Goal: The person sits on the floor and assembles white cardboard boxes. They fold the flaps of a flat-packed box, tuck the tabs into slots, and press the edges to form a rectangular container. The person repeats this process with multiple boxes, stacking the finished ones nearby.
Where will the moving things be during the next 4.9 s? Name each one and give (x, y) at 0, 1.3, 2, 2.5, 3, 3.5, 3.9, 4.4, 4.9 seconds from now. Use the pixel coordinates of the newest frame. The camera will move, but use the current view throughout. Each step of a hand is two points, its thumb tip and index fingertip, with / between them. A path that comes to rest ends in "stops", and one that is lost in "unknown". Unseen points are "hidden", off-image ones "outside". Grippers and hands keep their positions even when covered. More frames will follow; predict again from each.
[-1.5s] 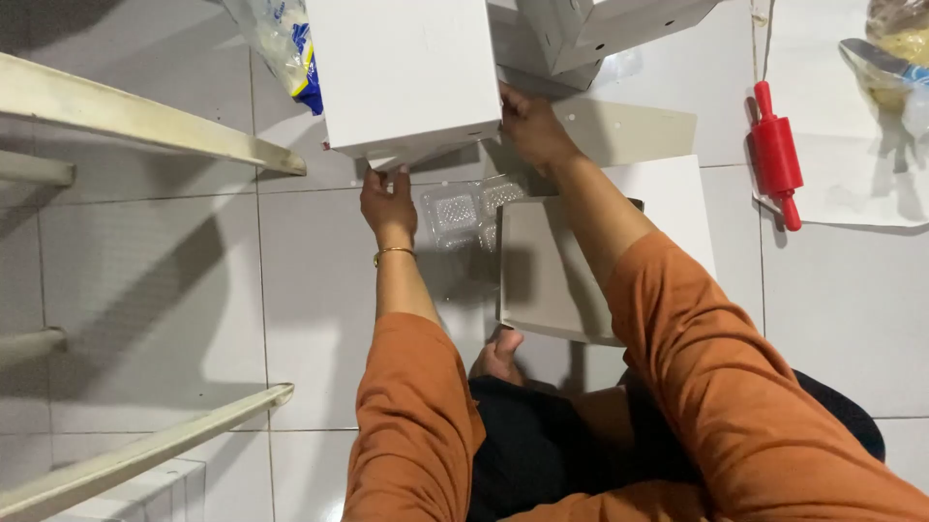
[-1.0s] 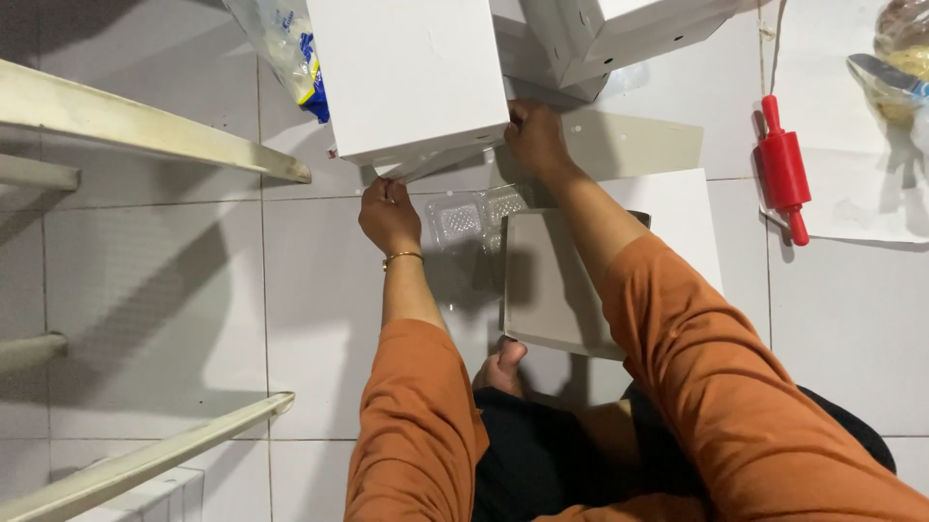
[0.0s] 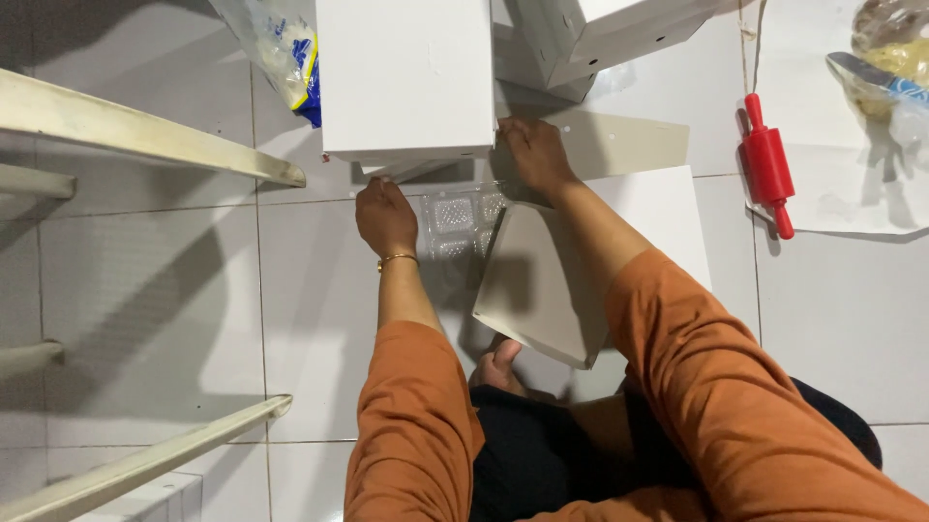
stack of white cardboard boxes: (406, 87) (398, 67) stops
closed white cardboard box: (631, 22) (631, 22) (631, 22) (631, 22) (631, 22) outside (695, 2) (415, 30) (375, 35)
left hand: (382, 182)/(389, 186) (322, 196)/(371, 164) (367, 182)/(401, 185) (443, 215)/(451, 216) (507, 213)/(519, 192) (534, 207)/(542, 187) (535, 201)/(532, 180) (322, 120)/(310, 78) (301, 122)/(291, 79)
right hand: (512, 127)/(497, 128) (547, 62)/(529, 73) (519, 180)/(504, 156) (610, 106)/(615, 122) outside outside outside (529, 18)/outside (455, 15)/(473, 16)

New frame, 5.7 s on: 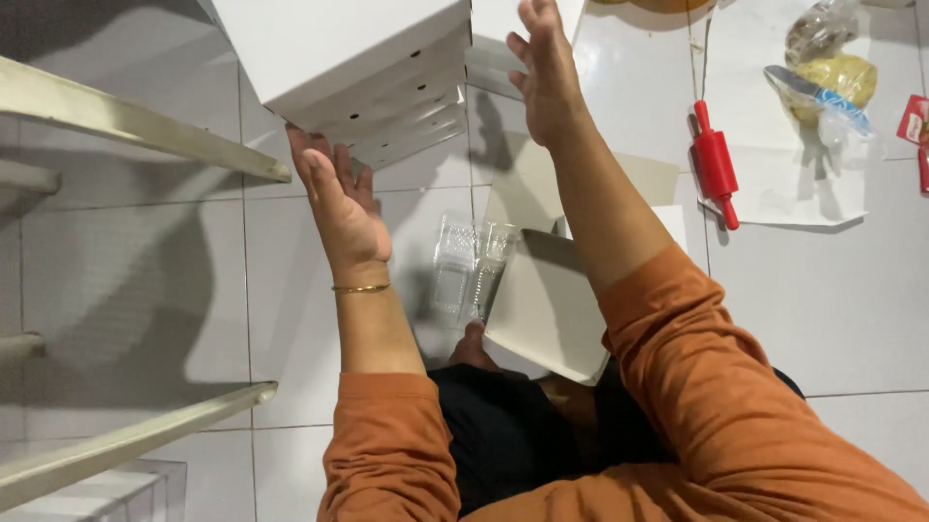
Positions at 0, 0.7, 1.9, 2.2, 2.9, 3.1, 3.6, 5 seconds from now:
stack of white cardboard boxes: (389, 116) (396, 104) (405, 144) (406, 146) (394, 135) (378, 139) (376, 134) (386, 122)
closed white cardboard box: (345, 51) (354, 38) (383, 75) (368, 65) (364, 71) (339, 81) (338, 70) (355, 49)
left hand: (306, 155)/(290, 122) (308, 120)/(337, 120) (277, 192)/(278, 150) (351, 192)/(317, 130) (295, 189)/(335, 149) (281, 186)/(311, 159) (300, 178)/(317, 154) (330, 161)/(333, 141)
right hand: (554, 32)/outside (483, 72)/(471, 81) (609, 59)/(536, 9) (526, 56)/(487, 35) (502, 96)/(463, 89) (459, 90)/(439, 88) (478, 78)/(449, 82) (466, 29)/(466, 44)

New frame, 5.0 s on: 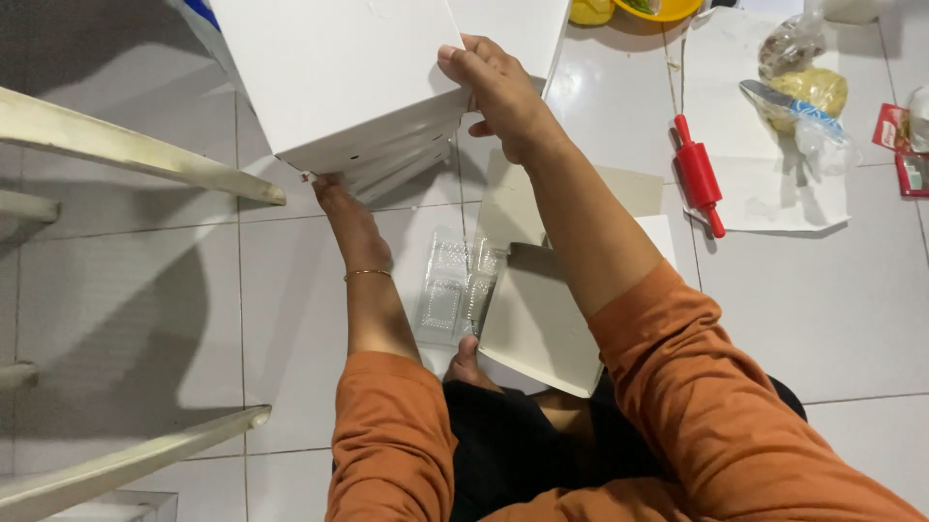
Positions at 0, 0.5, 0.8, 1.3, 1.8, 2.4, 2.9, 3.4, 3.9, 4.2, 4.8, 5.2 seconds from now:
stack of white cardboard boxes: (380, 145) (347, 98) stops
closed white cardboard box: (345, 75) (492, 15) (508, 6) (500, 18) (500, 60) stops
closed white cardboard box: (653, 244) (653, 244) (653, 244) (653, 244) (653, 244) (653, 244) (653, 244) (619, 288) (642, 291) (672, 290) (630, 68) outside
open cardboard box half: (540, 319) (540, 319) (540, 319) (540, 319) (540, 319) (543, 299) (575, 160) (520, 173) stops
left hand: (325, 182)/(327, 163) (317, 179)/(310, 182) (323, 192)/(329, 189) (351, 193)/(361, 197) (447, 186)/(425, 195) (494, 268)/(494, 256) (493, 270)/(462, 253) (552, 287)/(525, 271) (573, 297)/(557, 286) (577, 290)/(559, 263) (513, 241)/(499, 214) (517, 237)/(503, 217)
right hand: (448, 53)/(450, 68) outside/(564, 5) (577, 16)/(569, 19) (559, 26)/(552, 38) (573, 164)/(589, 136) (600, 259)/(601, 256) (618, 217)/(612, 224) (630, 239)/(664, 234) (668, 258)/(675, 212) (739, 267)/(748, 211) (661, 98)/(658, 81) (550, 7)/outside

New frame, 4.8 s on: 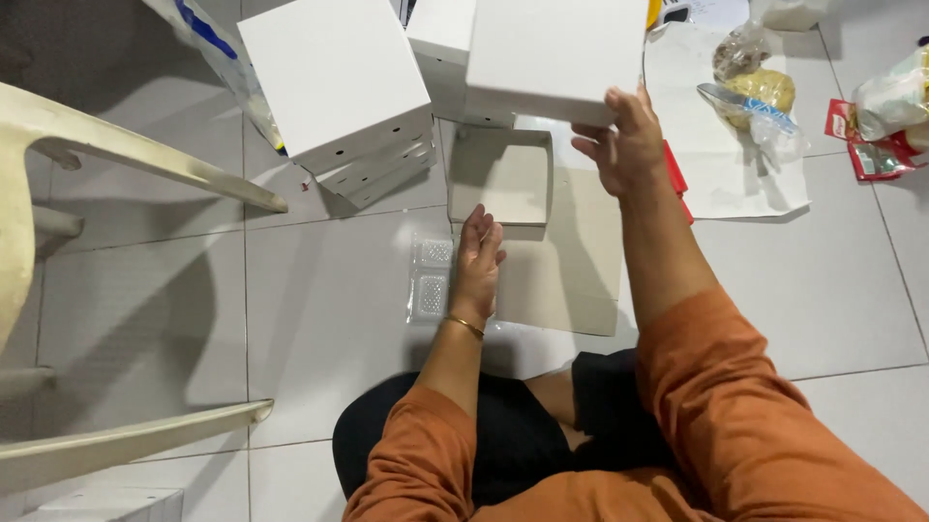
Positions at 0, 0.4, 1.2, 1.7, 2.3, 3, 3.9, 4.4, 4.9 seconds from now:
closed white cardboard box: (559, 51) outside (458, 20) (456, 38) (456, 38) (456, 38) hidden hidden hidden
open cardboard box half: (501, 177) (501, 177) (501, 177) (505, 175) (528, 185) (544, 101) (408, 85) stops
flat cardboard box blank: (555, 258) (555, 258) (555, 258) (555, 258) (555, 258) (555, 258) (555, 258) (572, 254) (576, 249)
clear plastic compartment tray: (440, 278) (440, 278) (440, 278) (440, 278) (440, 278) (440, 278) (454, 267) (426, 251) (427, 247)
left hand: (493, 228)/(482, 207) (499, 228)/(487, 213) (468, 220)/(454, 214) (469, 226)/(454, 218) (490, 230)/(468, 223) (488, 224)/(468, 220) (522, 287)/(506, 254) (482, 268)/(484, 244) (560, 335)/(538, 277)
right hand: (613, 93)/(614, 82) (514, 23)/(537, 8) (546, 167)/(564, 151) (555, 220)/(561, 213) (574, 226)/(578, 222) (607, 179)/(603, 170) (552, 246)/(562, 238) (581, 260)/(624, 240) (586, 241)/(607, 234)

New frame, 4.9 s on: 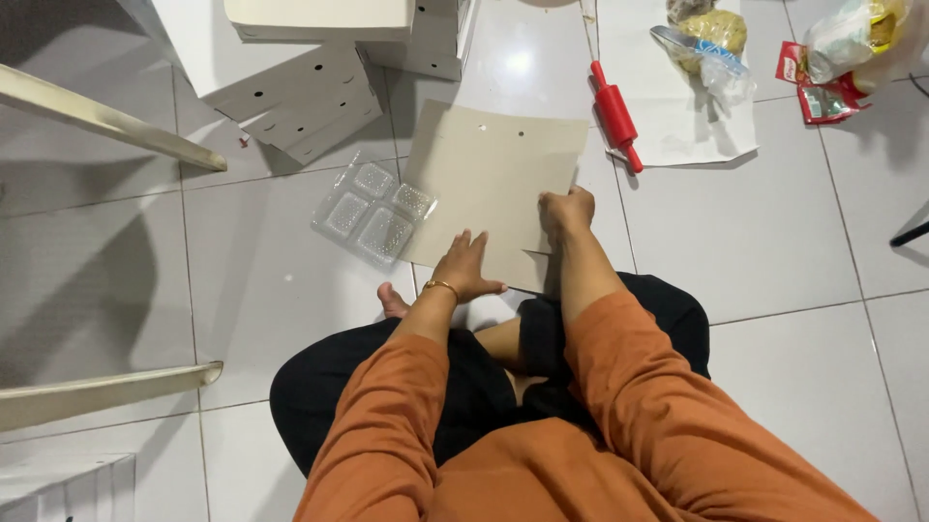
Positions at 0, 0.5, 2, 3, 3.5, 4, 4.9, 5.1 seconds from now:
flat cardboard box blank: (493, 191) (552, 185) (510, 225) (504, 137) (497, 117) (489, 110) stops
left hand: (505, 291)/(484, 234) (453, 235)/(464, 201) (477, 242)/(492, 232) (469, 239)/(461, 214) (471, 223)/(460, 213) (471, 211)/(451, 212) (468, 211)/(448, 212) (466, 209)/(443, 204)
right hand: (533, 196)/(555, 188) (573, 168)/(584, 165) (511, 238)/(500, 234) (516, 219)/(517, 223) (528, 211)/(527, 195) (519, 206)/(542, 160) (515, 203)/(548, 154) (515, 199)/(551, 149)

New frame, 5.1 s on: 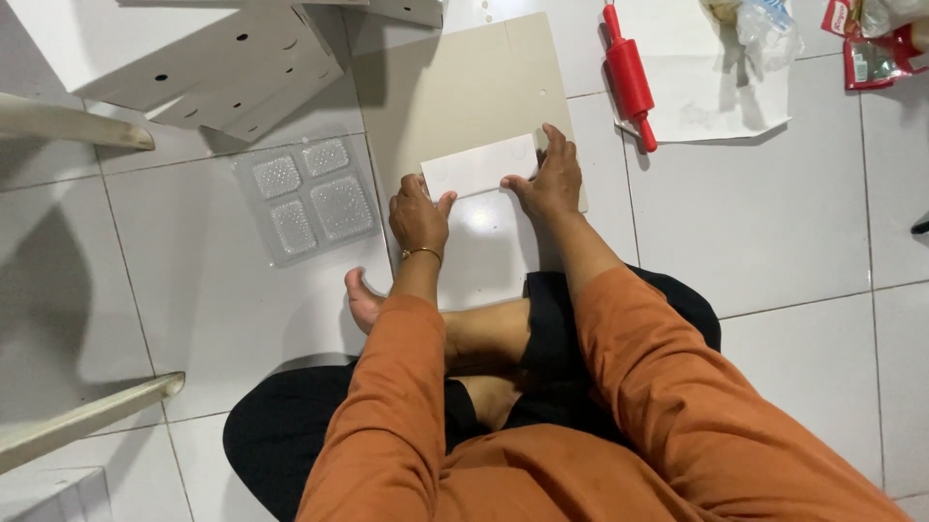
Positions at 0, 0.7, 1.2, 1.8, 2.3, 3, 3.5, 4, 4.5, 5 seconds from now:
right hand: (503, 181)/(547, 123) (454, 239)/(452, 206) (453, 236)/(455, 198) (446, 237)/(454, 194) (441, 246)/(444, 204) (454, 237)/(457, 198) (464, 224)/(472, 189) (467, 222)/(478, 188) (476, 217)/(488, 185) (485, 214)/(496, 181)

